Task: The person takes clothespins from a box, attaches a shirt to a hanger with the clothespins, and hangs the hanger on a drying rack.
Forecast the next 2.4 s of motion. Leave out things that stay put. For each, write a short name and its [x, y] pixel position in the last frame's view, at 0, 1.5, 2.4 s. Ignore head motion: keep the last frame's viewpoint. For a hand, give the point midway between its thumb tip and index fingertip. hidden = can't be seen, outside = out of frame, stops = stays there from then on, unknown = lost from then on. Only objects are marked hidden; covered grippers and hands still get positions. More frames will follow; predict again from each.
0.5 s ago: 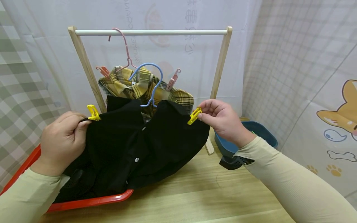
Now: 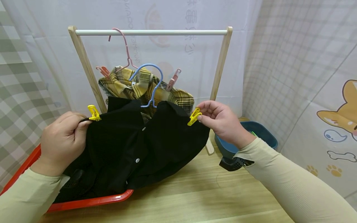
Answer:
black button-up shirt: [132, 148] [135, 148] [141, 149]
blue clothes hanger: [151, 103] [154, 101] [164, 101]
yellow clothespin: [94, 113] [101, 114] [114, 113]
yellow clothespin: [195, 116] [202, 114] [210, 113]
left hand: [90, 123] [98, 124] [82, 116]
right hand: [201, 114] [206, 127] [212, 125]

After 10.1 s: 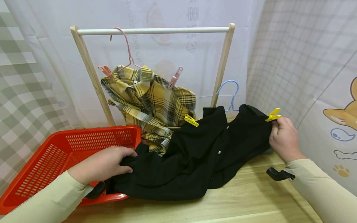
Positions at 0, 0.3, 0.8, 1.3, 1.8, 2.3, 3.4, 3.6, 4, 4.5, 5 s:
black button-up shirt: [194, 155] [196, 155] [202, 151] [202, 149] [202, 150] [196, 154] [197, 154] [197, 154] [199, 153] stops
yellow clothespin: [191, 120] [191, 120] [191, 117] [191, 115] [191, 115] [191, 114] stops
left hand: [138, 167] [142, 162] [154, 147] [160, 141] [163, 144] [143, 150] [139, 163] [140, 158] [157, 132] [171, 137] [159, 152]

